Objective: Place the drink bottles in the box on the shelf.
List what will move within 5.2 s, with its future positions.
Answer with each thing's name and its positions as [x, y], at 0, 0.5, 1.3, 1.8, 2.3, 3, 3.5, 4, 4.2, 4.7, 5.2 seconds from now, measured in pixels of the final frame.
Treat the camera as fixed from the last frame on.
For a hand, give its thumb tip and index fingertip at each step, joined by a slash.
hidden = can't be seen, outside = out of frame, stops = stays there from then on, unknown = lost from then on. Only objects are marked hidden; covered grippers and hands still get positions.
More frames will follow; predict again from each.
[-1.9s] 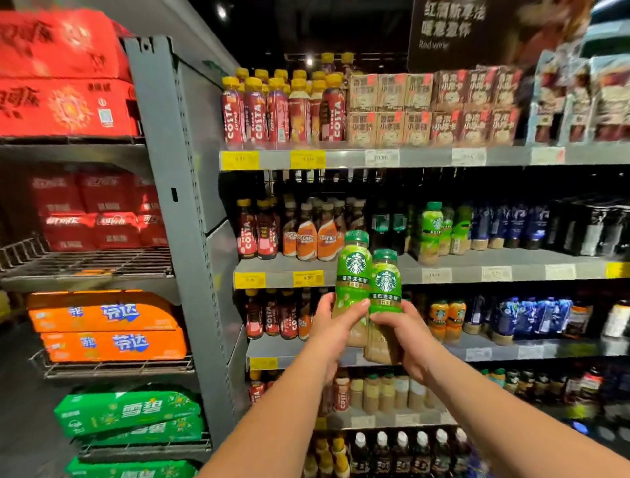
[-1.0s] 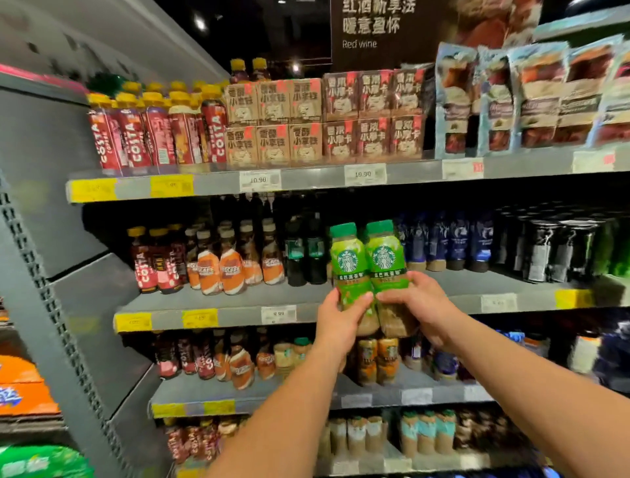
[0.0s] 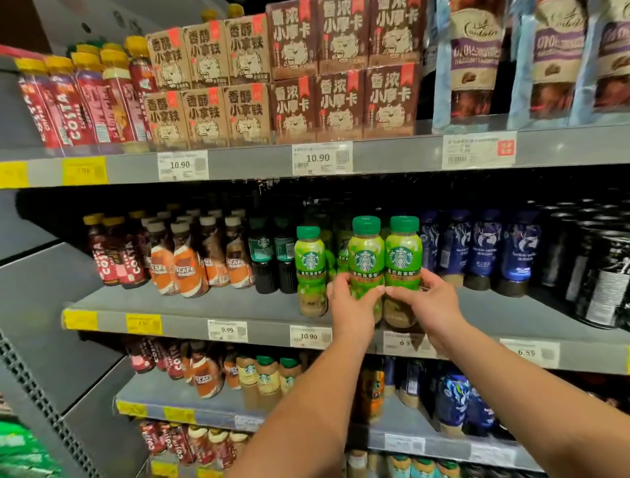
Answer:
green Starbucks bottle: [366, 268] [347, 271] [339, 272] [338, 281] stops
green Starbucks bottle: [402, 271] [382, 274] [371, 273] [367, 277] stops
left hand: [381, 284]/[359, 273] [358, 284]/[331, 274] [331, 305]/[313, 294] [211, 438]/[214, 416] outside outside outside outside outside outside outside
right hand: [385, 289]/[393, 272] [365, 295]/[376, 274] [359, 308]/[373, 294] [265, 448]/[276, 437] outside outside outside outside outside outside outside

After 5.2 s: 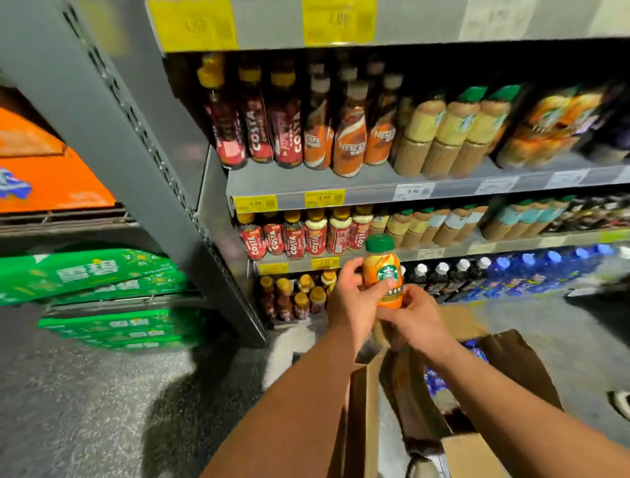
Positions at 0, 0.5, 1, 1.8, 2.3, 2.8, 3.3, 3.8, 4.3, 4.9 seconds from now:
orange Starbucks bottle: [384, 283] [441, 214] [527, 171] [499, 130] [491, 138] [486, 136] stops
blue Luckin black coffee bottle: hidden hidden hidden hidden hidden [486, 358] [486, 358] [486, 358] [452, 368] [477, 365]
left hand: [393, 286]/[372, 264] [432, 179]/[428, 182] [512, 135]/[541, 159] [515, 107]/[535, 114] [535, 111]/[523, 126] [504, 202]/[485, 201] [504, 337]/[494, 334] [483, 363]/[474, 366] [455, 389]/[442, 390] [470, 368]/[457, 368]
right hand: [363, 312]/[384, 303] [422, 242]/[443, 227] [522, 192]/[536, 176] [505, 131]/[512, 121] [514, 147]/[507, 136] [517, 210]/[510, 207] [518, 340]/[516, 337] [518, 368]/[518, 373] [487, 392]/[494, 385] [470, 400]/[473, 392]

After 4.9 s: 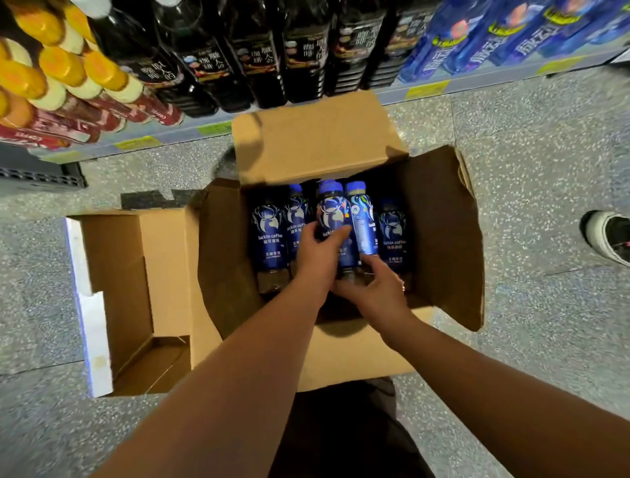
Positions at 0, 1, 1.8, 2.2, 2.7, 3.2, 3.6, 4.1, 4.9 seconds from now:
blue Luckin black coffee bottle: [337, 232] [331, 261] hidden hidden hidden hidden hidden hidden hidden
blue Luckin latte bottle: [363, 229] [391, 254] outside hidden hidden hidden hidden hidden hidden
left hand: [348, 223]/[332, 221] [345, 251]/[332, 237] [479, 236]/[383, 132] unknown
right hand: [327, 281]/[346, 260] [363, 268]/[375, 246] unknown

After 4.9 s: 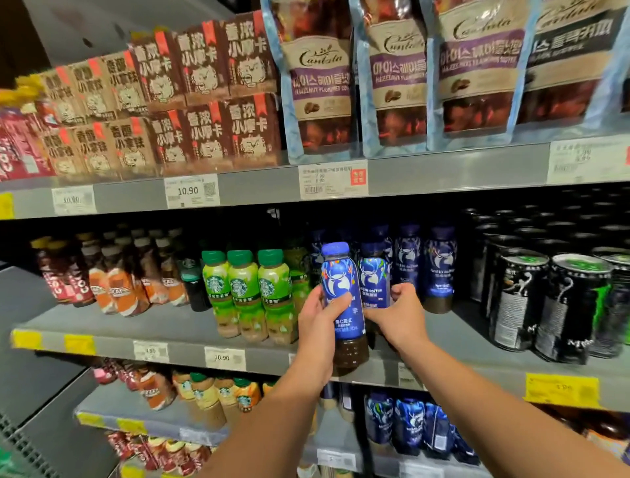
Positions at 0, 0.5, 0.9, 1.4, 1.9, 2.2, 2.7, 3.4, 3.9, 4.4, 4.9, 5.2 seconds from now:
blue Luckin black coffee bottle: [344, 306] [334, 300] [354, 297] [410, 289] [408, 287] [406, 281] stops
left hand: [350, 300]/[343, 285] [340, 293]/[331, 278] [361, 292]/[355, 275] [334, 294]/[346, 292] [342, 275]/[347, 289] [345, 279]/[350, 291] [378, 323]/[364, 305] [318, 357]/[307, 351] outside outside outside outside
right hand: [355, 309]/[386, 295] [369, 324]/[364, 323] [356, 332]/[354, 316] [405, 326]/[410, 309] [396, 325]/[420, 313] [400, 318]/[417, 320] [404, 322]/[404, 325] [348, 353]/[357, 351] outside outside outside outside

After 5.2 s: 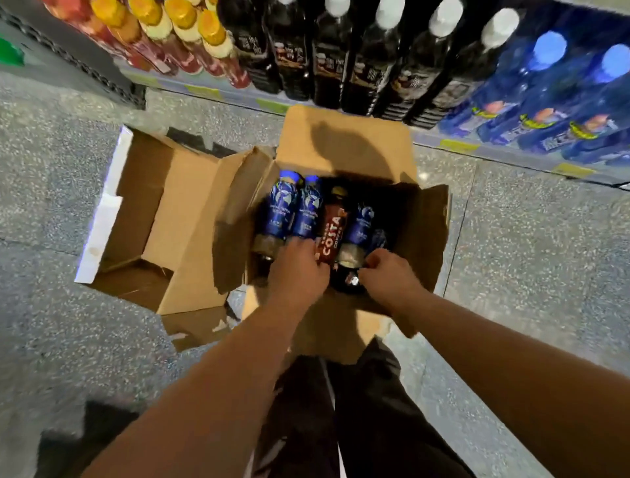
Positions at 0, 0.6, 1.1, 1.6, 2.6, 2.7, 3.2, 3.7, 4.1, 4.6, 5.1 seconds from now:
blue Luckin latte bottle: [278, 213] [282, 215] [293, 221] [313, 217] hidden hidden hidden hidden hidden hidden hidden
blue Luckin latte bottle: [357, 235] [361, 227] [364, 234] [367, 226] hidden hidden hidden hidden hidden hidden hidden
left hand: [324, 259]/[315, 247] [292, 237]/[264, 224] [305, 238]/[289, 232] [346, 246]/[312, 225] unknown
right hand: [361, 267]/[364, 264] [343, 252]/[361, 247] [341, 262]/[357, 253] [334, 279]/[359, 249] unknown

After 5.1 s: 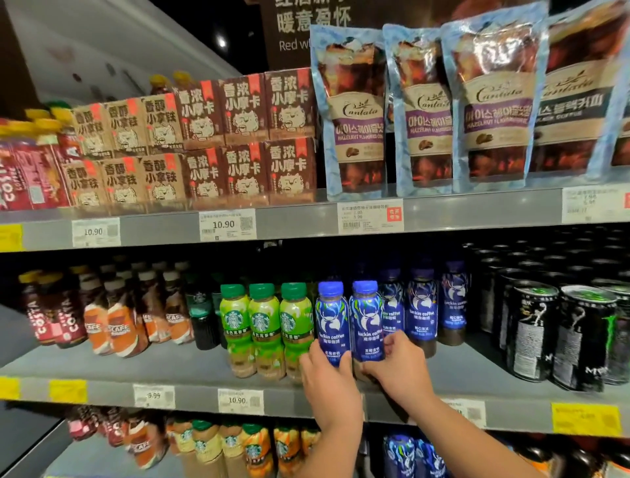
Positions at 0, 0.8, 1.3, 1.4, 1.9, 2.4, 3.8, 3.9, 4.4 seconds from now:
blue Luckin latte bottle: [367, 327] [360, 322] [361, 317] [362, 316] [362, 315] [349, 326] hidden hidden hidden
left hand: [346, 349]/[321, 337] [348, 373]/[342, 339] [348, 369]/[342, 347] [348, 368]/[344, 349] [355, 368]/[348, 343] [289, 432]/[286, 413] outside outside outside
right hand: [361, 367]/[380, 350] [365, 372]/[361, 365] [362, 366]/[355, 342] [365, 365]/[356, 341] [367, 367]/[360, 346] [323, 419]/[337, 411] outside outside outside

